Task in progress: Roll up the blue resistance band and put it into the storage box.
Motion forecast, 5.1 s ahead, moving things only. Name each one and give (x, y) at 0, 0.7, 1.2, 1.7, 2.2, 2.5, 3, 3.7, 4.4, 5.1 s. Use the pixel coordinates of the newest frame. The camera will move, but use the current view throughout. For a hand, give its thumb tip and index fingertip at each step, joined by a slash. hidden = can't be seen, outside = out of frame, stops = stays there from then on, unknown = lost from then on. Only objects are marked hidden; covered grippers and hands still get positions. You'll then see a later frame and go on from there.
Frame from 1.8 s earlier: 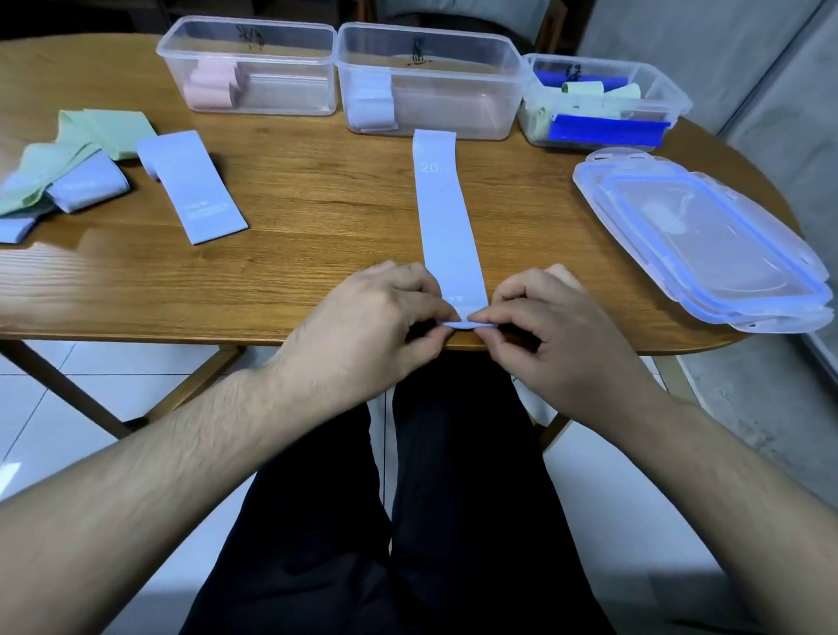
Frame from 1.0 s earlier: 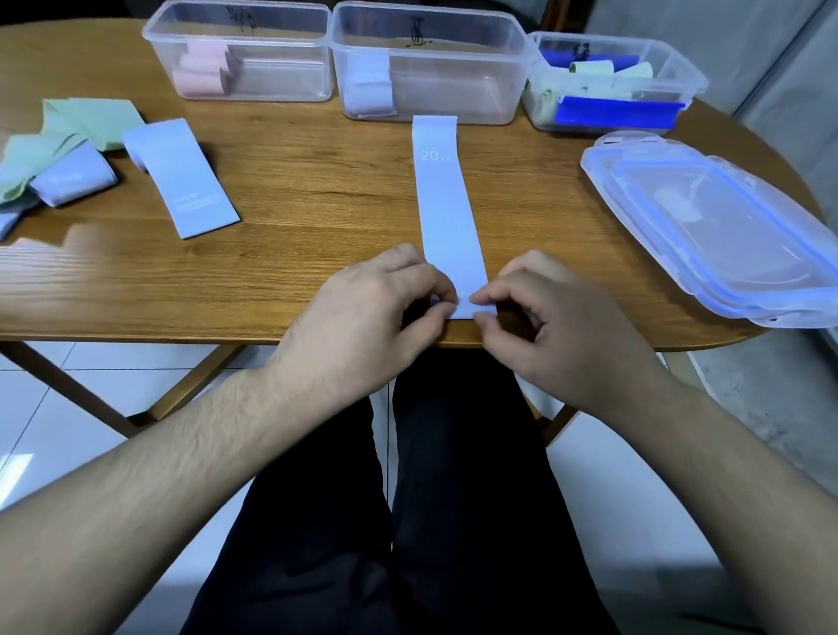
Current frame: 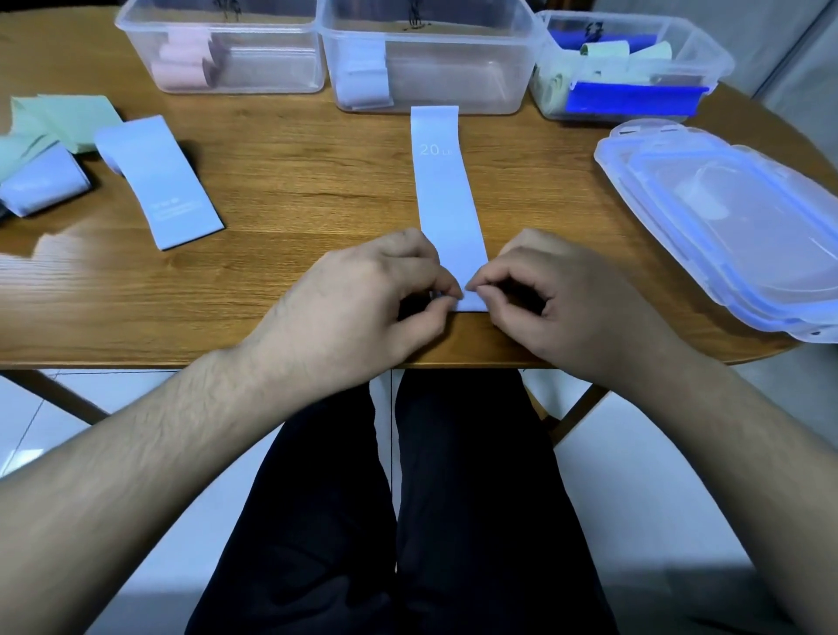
light blue resistance band: (446, 213) (450, 204) (447, 197) (445, 199) (450, 208) (450, 205) (453, 204) (446, 212) (462, 224) (463, 218)
left hand: (451, 301)/(457, 293) (450, 283)/(456, 277) (440, 281)/(457, 270) (444, 280)/(455, 264) (447, 279)/(459, 270) (447, 278)/(457, 255) (442, 275)/(451, 255) (439, 288)/(449, 263) (445, 293)/(455, 275) (446, 287)/(464, 257)
right hand: (486, 291)/(475, 293) (477, 285)/(472, 282) (479, 281)/(470, 258) (486, 282)/(474, 265) (485, 287)/(476, 266) (487, 283)/(474, 267) (487, 280)/(470, 255) (480, 288)/(467, 257) (488, 300)/(473, 280) (482, 292)/(475, 265)

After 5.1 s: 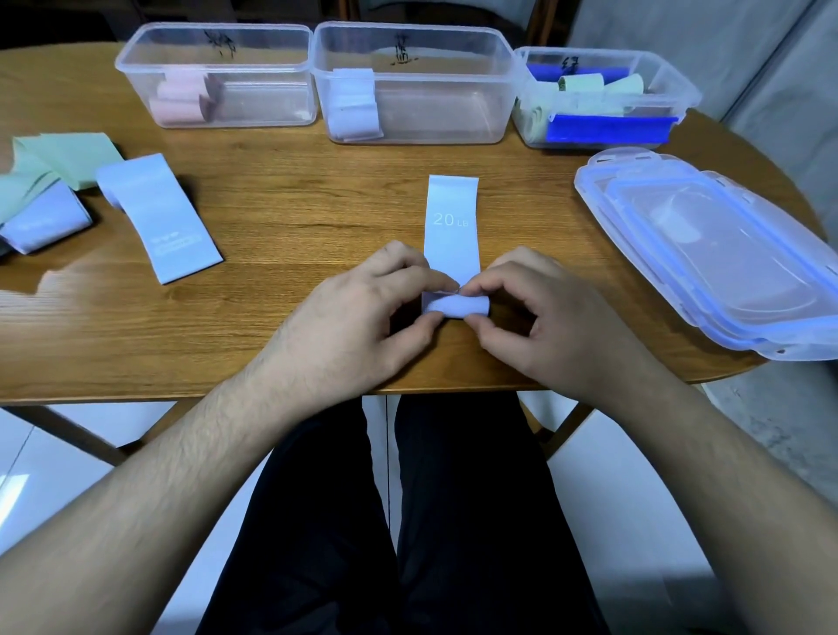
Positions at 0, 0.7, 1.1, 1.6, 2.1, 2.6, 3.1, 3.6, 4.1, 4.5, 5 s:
light blue resistance band: (452, 249) (454, 246) (454, 251) (454, 248) (455, 245) (455, 239) (456, 281) (456, 280) (456, 275) (456, 270) (457, 265)
left hand: (437, 314)/(454, 285) (444, 302)/(452, 273) (445, 300)/(453, 278) (441, 300)/(453, 272) (441, 286)/(452, 256) (440, 280)/(447, 254) (445, 331)/(451, 304) (451, 320)/(459, 289) (445, 312)/(458, 280) (440, 309)/(452, 275) (441, 300)/(454, 264)
right hand: (472, 317)/(464, 292) (477, 304)/(466, 284) (474, 304)/(467, 277) (479, 303)/(470, 278) (477, 300)/(463, 271) (475, 286)/(460, 255) (487, 337)/(473, 307) (485, 329)/(471, 300) (480, 323)/(471, 288) (478, 310)/(466, 279) (475, 302)/(464, 270)

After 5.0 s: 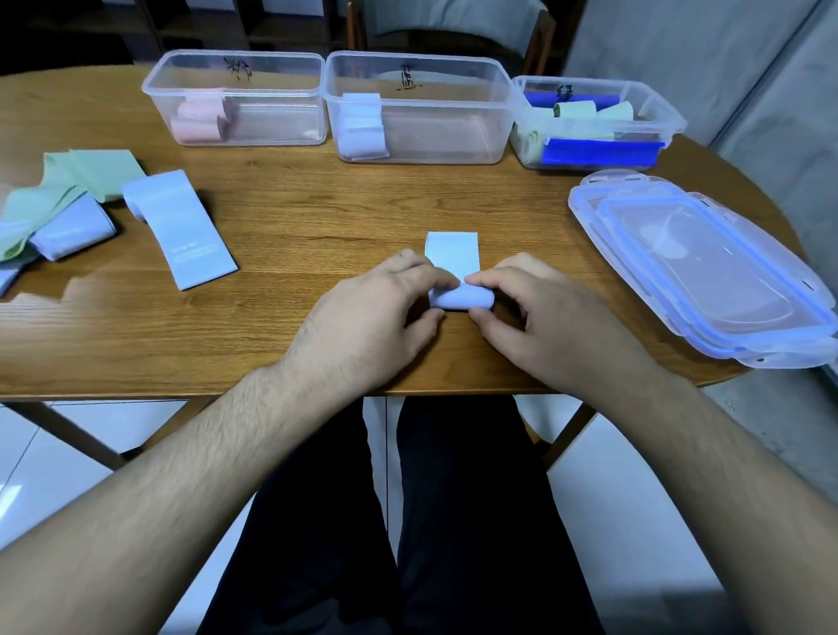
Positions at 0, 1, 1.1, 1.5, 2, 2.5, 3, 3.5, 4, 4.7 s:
light blue resistance band: (457, 276) (458, 307) (459, 305) (458, 303) (458, 298) (458, 296) (458, 290) (458, 282) (458, 296) (454, 288)
left hand: (442, 308)/(455, 275) (441, 338)/(450, 304) (443, 333)/(452, 301) (441, 329)/(450, 291) (438, 323)/(452, 283) (440, 314)/(451, 277) (439, 297)/(452, 266) (438, 288)/(451, 255) (441, 299)/(450, 269) (442, 302)/(453, 259)
right hand: (474, 311)/(464, 281) (484, 340)/(476, 311) (483, 337)/(474, 304) (478, 332)/(469, 285) (479, 321)/(469, 289) (481, 316)/(472, 285) (481, 311)/(473, 282) (477, 299)/(466, 262) (473, 303)/(463, 279) (471, 296)/(457, 267)

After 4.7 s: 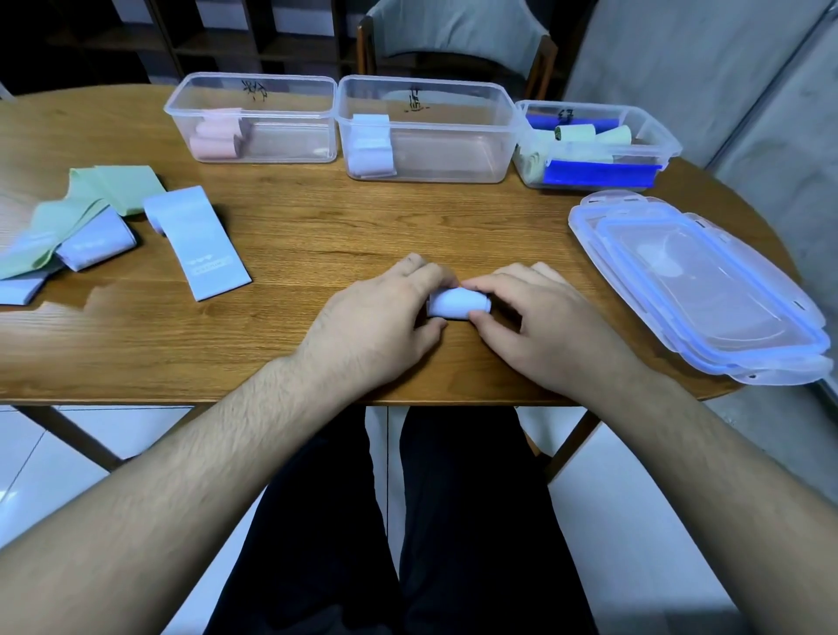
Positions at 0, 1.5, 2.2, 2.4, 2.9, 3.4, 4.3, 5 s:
light blue resistance band: (458, 302) (442, 280) (487, 226) (476, 197) (443, 150) (395, 127) (413, 113) (402, 124)
left hand: (447, 316)/(458, 274) (440, 247)/(461, 254) (501, 243)/(503, 232) (486, 214)/(493, 201) (445, 168)/(440, 151) (394, 141)/(385, 115) (369, 101)/(373, 116) unknown
right hand: (474, 311)/(461, 282) (435, 311)/(443, 260) (450, 277)/(469, 142) (453, 244)/(461, 124) (418, 187)/(436, 106) (409, 133)/(414, 108) (425, 112)/(426, 107) (414, 126)/(420, 128)

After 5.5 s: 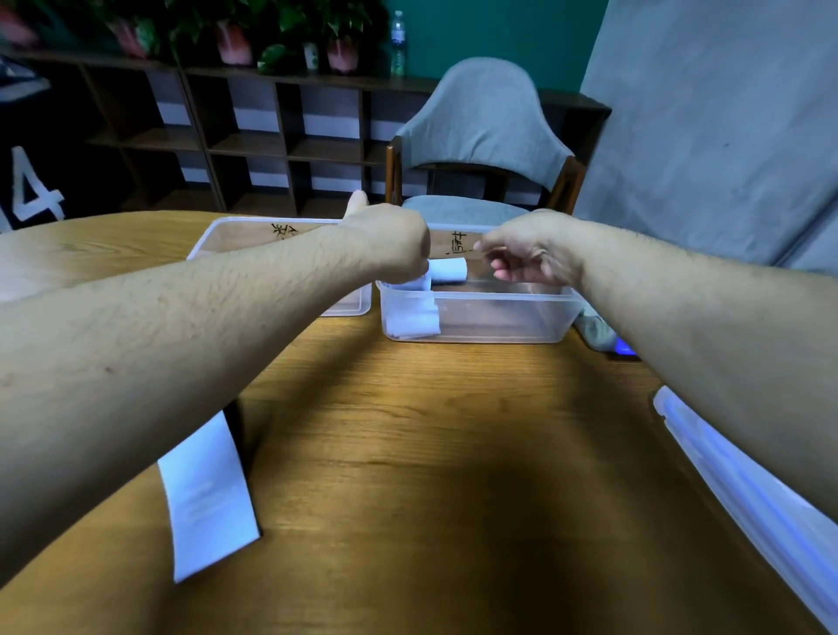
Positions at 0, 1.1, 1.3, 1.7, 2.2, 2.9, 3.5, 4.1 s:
light blue resistance band: (207, 484) (177, 427) (176, 435) (306, 526) (544, 605) (451, 477) (450, 491) (458, 549)
left hand: (420, 248)/(414, 257) (234, 536)/(255, 461) (218, 500)/(249, 468) (327, 500)/(320, 489) (435, 562)/(446, 550) (404, 389)/(400, 379) (409, 414)/(418, 405) outside
right hand: (475, 248)/(482, 250) (297, 444)/(297, 447) (307, 461)/(298, 459) (306, 595)/(335, 549) (498, 543)/(479, 587) (464, 464)/(454, 458) (490, 444)/(474, 436) outside

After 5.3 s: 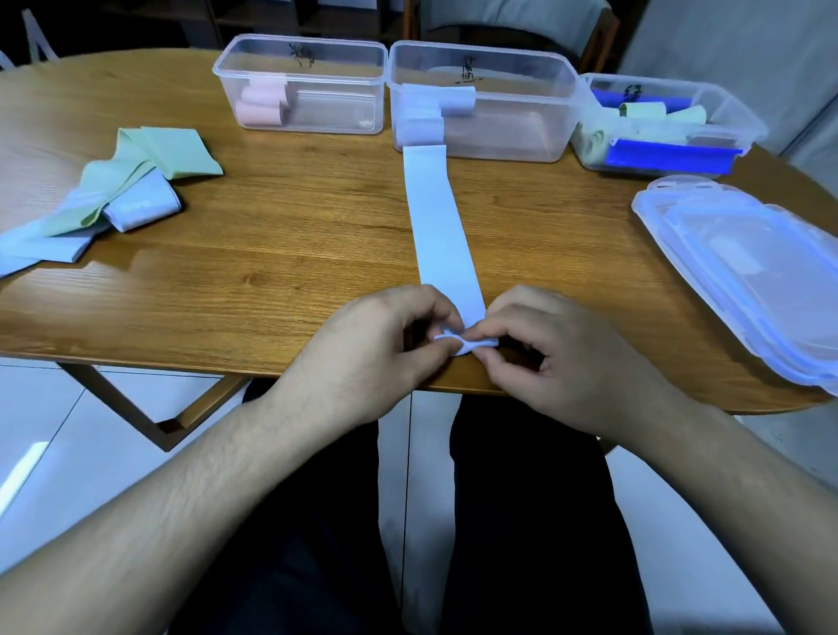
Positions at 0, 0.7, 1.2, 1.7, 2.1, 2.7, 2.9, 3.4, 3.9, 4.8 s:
light blue resistance band: (441, 249) (440, 242) (441, 235) (442, 227) (441, 223) (453, 246) (452, 245) (451, 242) (453, 237) (460, 243)
left hand: (459, 342)/(462, 329) (453, 321)/(455, 313) (446, 327)/(448, 312) (444, 312)/(450, 297) (445, 314)/(445, 290) (444, 329)/(452, 314) (446, 324)/(452, 309) (437, 321)/(447, 298) (442, 311)/(451, 288) (443, 311)/(453, 289)
right hand: (483, 349)/(469, 337) (478, 335)/(464, 322) (478, 335)/(465, 308) (474, 304)/(458, 290) (474, 313)/(461, 286) (480, 329)/(468, 316) (478, 328)/(470, 304) (473, 316)/(465, 293) (480, 312)/(470, 290) (473, 312)/(471, 280)

